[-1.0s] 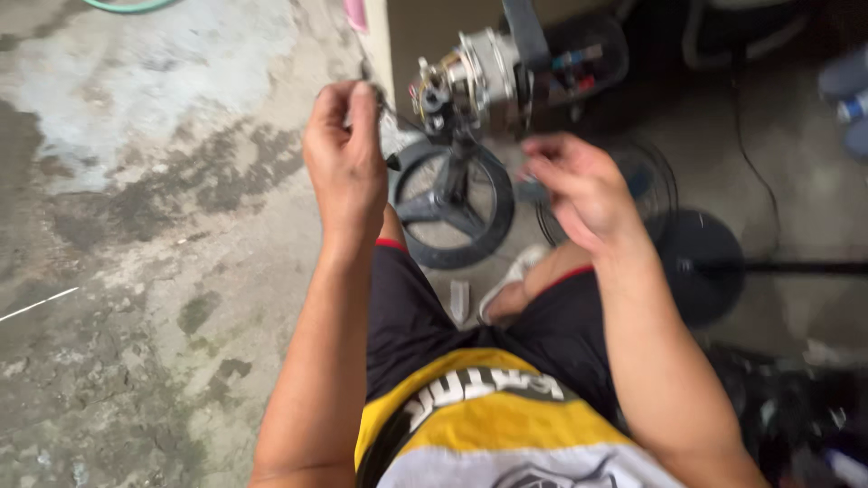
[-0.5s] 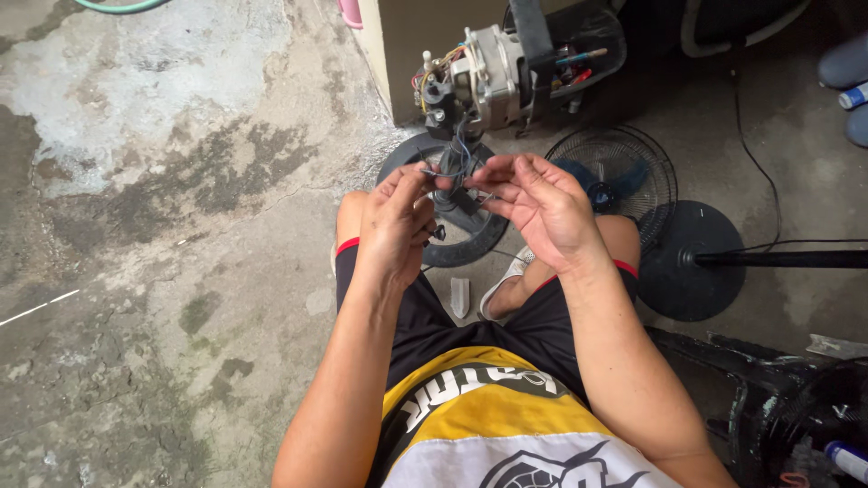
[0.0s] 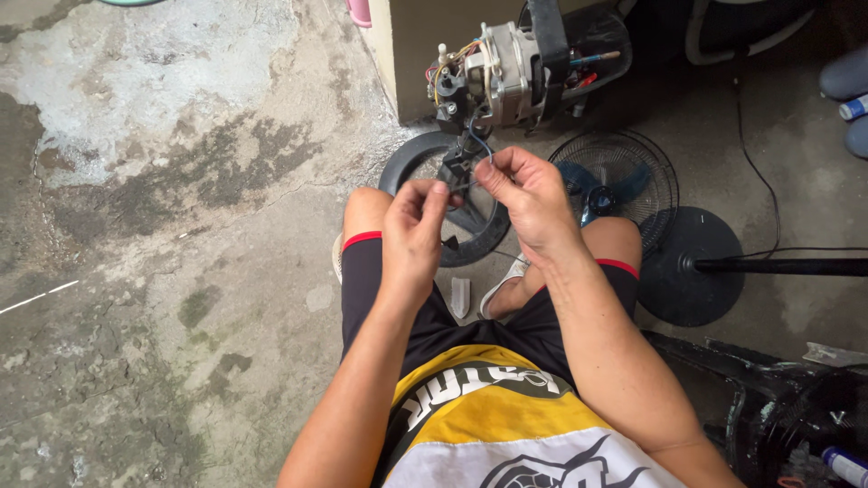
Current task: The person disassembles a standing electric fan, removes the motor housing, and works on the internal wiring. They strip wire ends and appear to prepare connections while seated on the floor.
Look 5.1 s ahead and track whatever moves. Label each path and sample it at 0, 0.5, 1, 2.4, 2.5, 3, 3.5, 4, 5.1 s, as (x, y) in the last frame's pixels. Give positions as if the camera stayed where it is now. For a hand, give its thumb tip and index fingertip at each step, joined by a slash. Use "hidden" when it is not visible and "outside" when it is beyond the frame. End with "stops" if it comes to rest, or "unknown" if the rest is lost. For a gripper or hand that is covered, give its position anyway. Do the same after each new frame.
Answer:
thin black power cord: (472, 174) (471, 178) (498, 204) (515, 183) (511, 182) (516, 194) (522, 212) (521, 207) (564, 205)
left hand: (441, 186)/(450, 191) (329, 191)/(342, 193) (486, 238)/(485, 212) (491, 166)/(483, 165) (491, 168)/(483, 162) (498, 204)/(487, 189) (506, 225)/(496, 211) (501, 225)/(492, 213) (507, 220)/(505, 214)
right hand: (481, 169)/(483, 173) (499, 151)/(499, 154) (504, 216)/(486, 216) (543, 189)/(538, 183) (540, 192)/(535, 186) (553, 180)/(537, 175) (543, 205)/(535, 194) (556, 197)/(536, 190) (579, 201)/(575, 193)

